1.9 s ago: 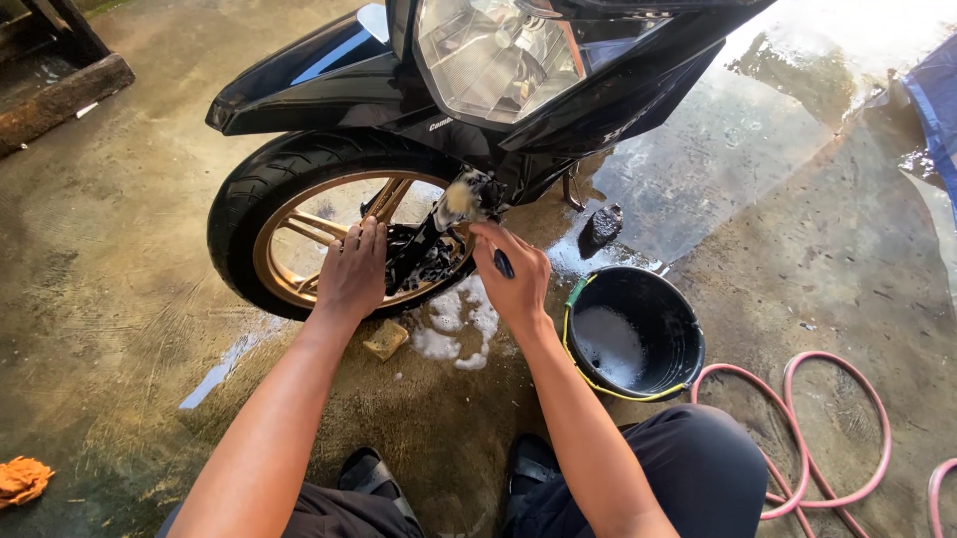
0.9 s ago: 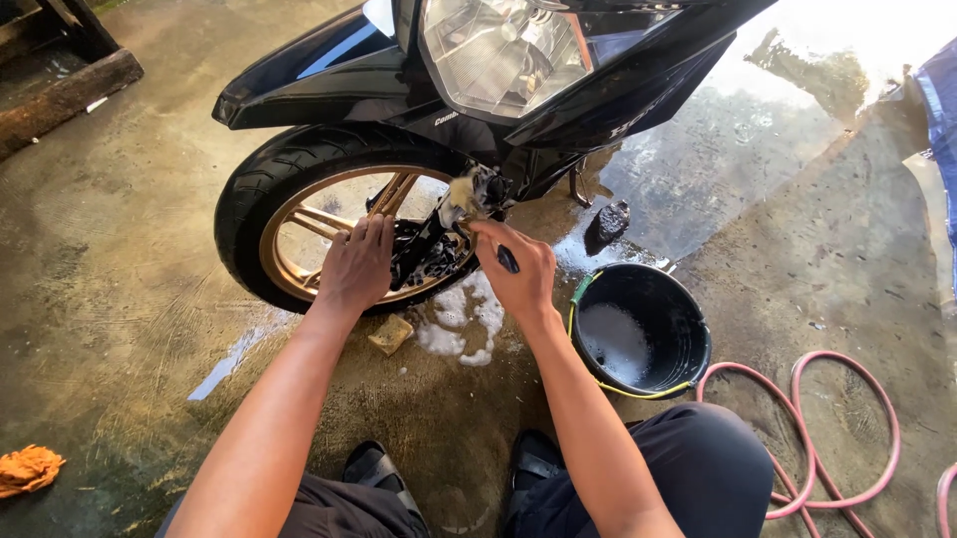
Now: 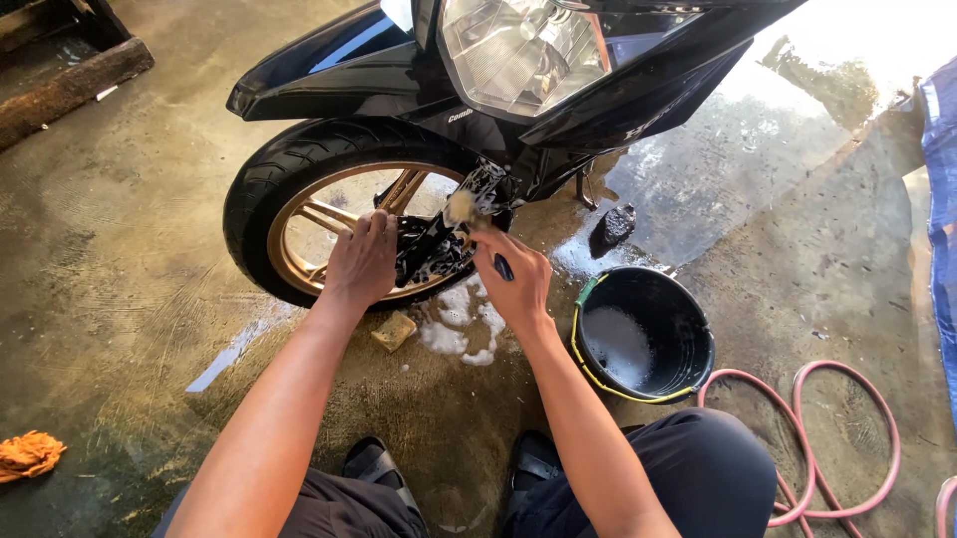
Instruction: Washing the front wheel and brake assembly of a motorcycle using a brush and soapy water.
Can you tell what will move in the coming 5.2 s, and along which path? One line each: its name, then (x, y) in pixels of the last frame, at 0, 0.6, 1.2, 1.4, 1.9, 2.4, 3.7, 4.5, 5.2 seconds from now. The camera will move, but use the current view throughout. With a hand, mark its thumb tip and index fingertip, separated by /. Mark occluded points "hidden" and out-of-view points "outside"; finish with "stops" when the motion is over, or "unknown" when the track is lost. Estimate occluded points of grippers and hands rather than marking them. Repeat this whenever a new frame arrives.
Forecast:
small paintbrush with black handle: (480, 236) (465, 242) (466, 242) (470, 241) (455, 249) (445, 266) (468, 259) (460, 264) (432, 265)
left hand: (379, 251)/(389, 217) (381, 255)/(389, 214) (385, 256)/(392, 216) (385, 255)/(389, 216) (385, 256)/(389, 212) (383, 250)/(389, 211) (377, 243)/(386, 211) (375, 248)/(384, 213) (370, 269)/(372, 218)
right hand: (480, 243)/(471, 235) (469, 254)/(457, 245) (469, 250)/(454, 239) (471, 251)/(459, 239) (457, 260)/(442, 251) (447, 273)/(438, 268) (467, 259)/(453, 257) (455, 268)/(446, 260) (433, 274)/(422, 264)

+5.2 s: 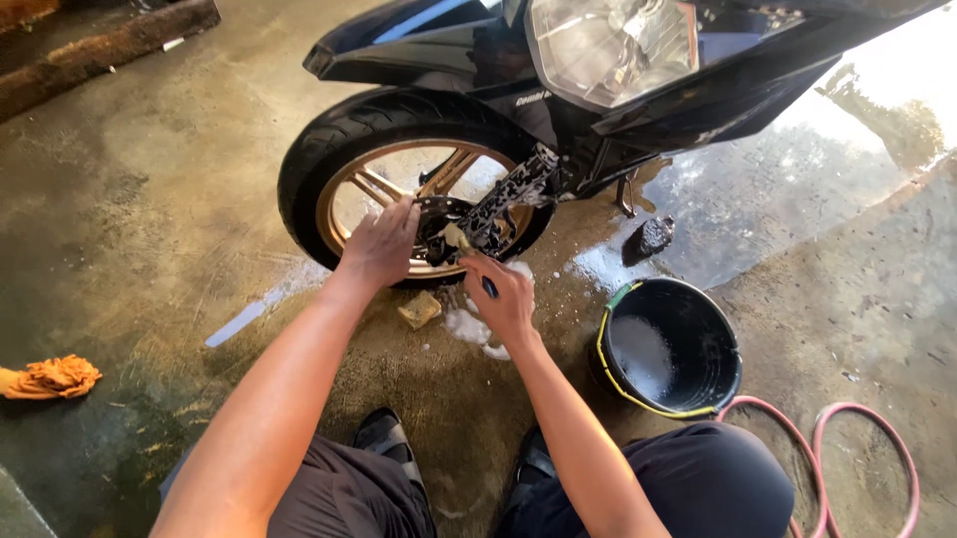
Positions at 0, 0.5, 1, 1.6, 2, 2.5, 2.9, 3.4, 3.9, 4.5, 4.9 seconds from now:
small paintbrush with black handle: (471, 260) (460, 262) (453, 258) (446, 269) (459, 264) (453, 268) (471, 251) (455, 269) (441, 276) (448, 273) (453, 268)
left hand: (403, 255)/(412, 205) (399, 250)/(419, 208) (407, 252)/(422, 207) (406, 248)/(425, 206) (405, 250)/(427, 208) stops
right hand: (471, 269)/(461, 258) (460, 264)/(450, 257) (453, 265)/(443, 251) (447, 274)/(435, 266) (462, 271)/(447, 263) (454, 275)/(441, 267) (468, 261)/(456, 252) (457, 277)/(445, 267) (446, 282)/(433, 274) (447, 280)/(436, 267) (450, 275)/(443, 262)

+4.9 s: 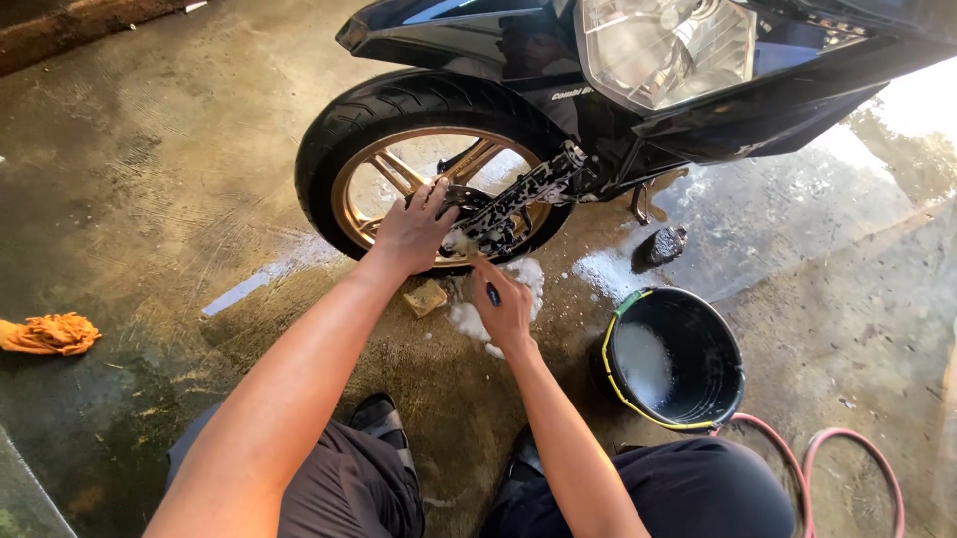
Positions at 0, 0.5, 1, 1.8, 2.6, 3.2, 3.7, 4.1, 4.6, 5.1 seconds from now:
small paintbrush with black handle: (477, 266) (485, 261) (513, 239) (541, 229) (555, 234) (559, 236) (556, 239) (552, 239) stops
left hand: (427, 238)/(452, 208) (424, 238)/(451, 207) (425, 241)/(454, 207) (423, 237)/(453, 211) (424, 239)/(452, 208) (429, 249)/(468, 212) (437, 255)/(477, 219) stops
right hand: (473, 273)/(468, 259) (484, 269)/(473, 258) (510, 248)/(498, 235) (541, 238)/(533, 227) (556, 241)/(547, 228) (557, 238)/(548, 226) (557, 243)/(547, 231) (550, 236)/(539, 227) (549, 243)/(537, 232) (545, 246)/(534, 234)

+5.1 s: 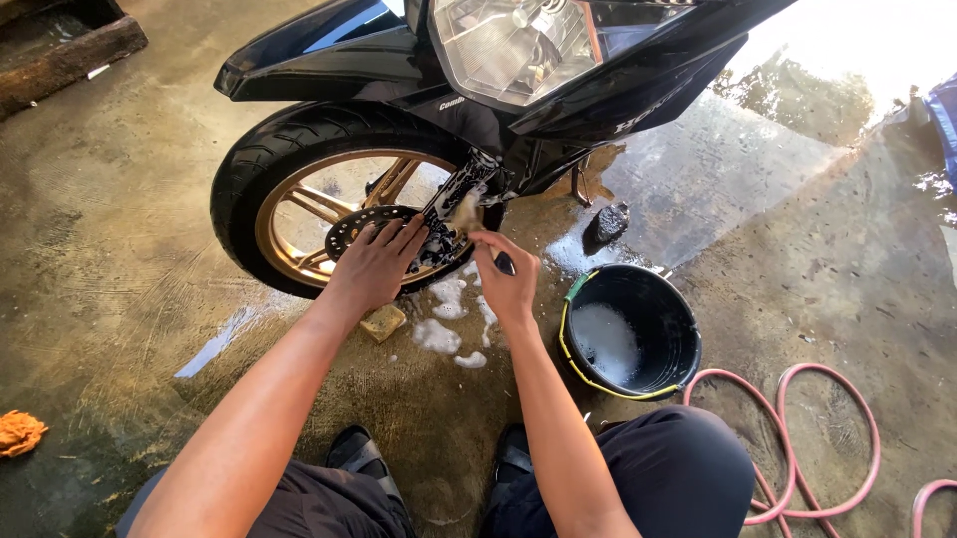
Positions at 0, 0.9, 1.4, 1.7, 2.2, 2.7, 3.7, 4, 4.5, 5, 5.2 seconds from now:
small paintbrush with black handle: (483, 236) (474, 250) (474, 244) (470, 254) (474, 256) (465, 273) (463, 279) (468, 277) (592, 271) (635, 327) (629, 338)
left hand: (394, 273)/(424, 226) (374, 265)/(397, 223) (372, 260)/(397, 224) (372, 261)/(397, 226) (376, 261)/(393, 232) (375, 263)/(393, 227) (377, 260)/(390, 235) (380, 258)/(397, 224) (475, 262)/(482, 226) (572, 293)/(586, 270) (577, 302)/(588, 284)
right hand: (485, 240)/(470, 231) (470, 249)/(459, 240) (474, 249)/(464, 238) (464, 266)/(457, 255) (474, 265)/(462, 253) (464, 281)/(453, 271) (461, 281)/(449, 274) (467, 280)/(458, 271) (587, 272)/(588, 263) (635, 329)/(633, 320) (626, 340)/(622, 333)

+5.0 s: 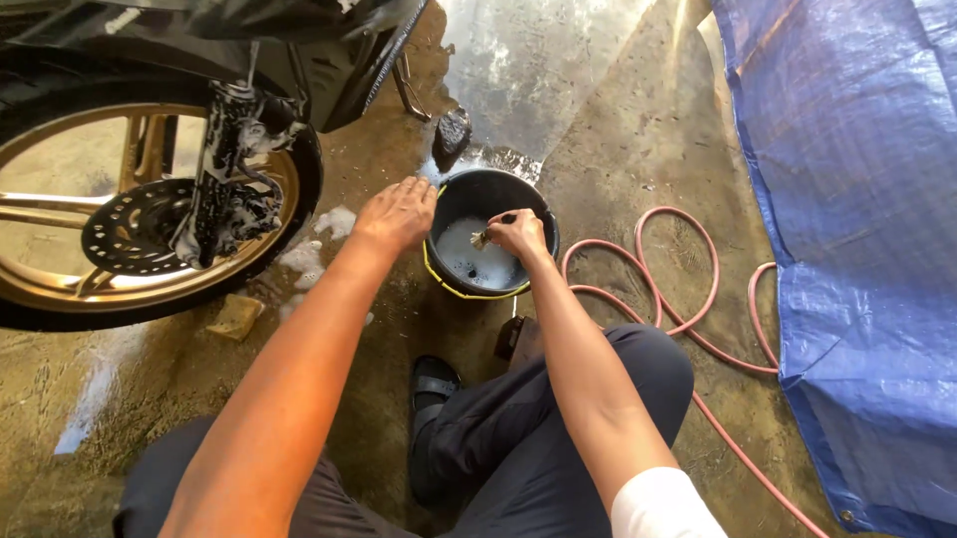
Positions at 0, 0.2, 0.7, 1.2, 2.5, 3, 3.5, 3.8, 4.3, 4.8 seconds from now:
small paintbrush with black handle: (492, 229) (493, 242) (492, 223) (479, 265) (477, 265) (490, 206) (490, 202) (492, 196) (486, 182) (399, 162)
left hand: (423, 213)/(430, 188) (431, 221)/(437, 201) (429, 227)/(433, 203) (428, 227)/(435, 199) (423, 229)/(430, 202) (418, 218)/(427, 194) (414, 216)/(423, 192) (415, 214)/(420, 193) (396, 210)/(403, 190) (308, 211)/(308, 168)
right hand: (492, 231)/(489, 223) (491, 245)/(486, 239) (493, 225)/(492, 217) (475, 267)/(473, 265) (469, 266)/(469, 262) (493, 208)/(489, 199) (494, 206)/(490, 197) (496, 198)/(493, 190) (489, 184)/(488, 174) (410, 153)/(409, 147)

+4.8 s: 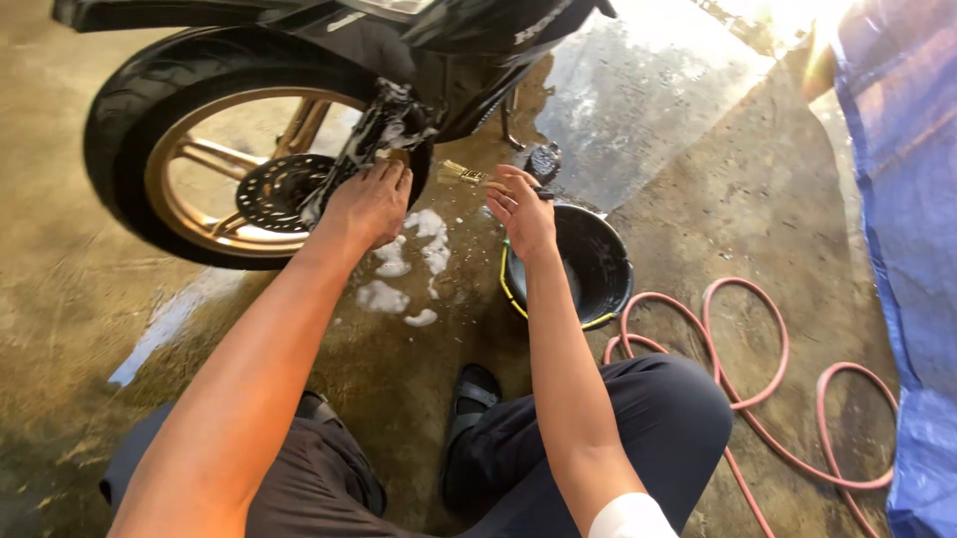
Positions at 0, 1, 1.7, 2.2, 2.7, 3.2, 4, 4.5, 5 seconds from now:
small paintbrush with black handle: (489, 181) (411, 206) (408, 219) (403, 221) (408, 222) (417, 212) (408, 217) (405, 221) (399, 223)
left hand: (395, 209)/(404, 171) (324, 218)/(329, 169) (303, 201)/(299, 154) stops
right hand: (502, 174)/(501, 168) (418, 205)/(413, 198) (398, 216)/(395, 212) (401, 225)/(391, 216) (407, 226)/(396, 220) (416, 220)/(406, 211) (402, 219)/(396, 215) (397, 222)/(392, 219) (397, 229)/(388, 221)

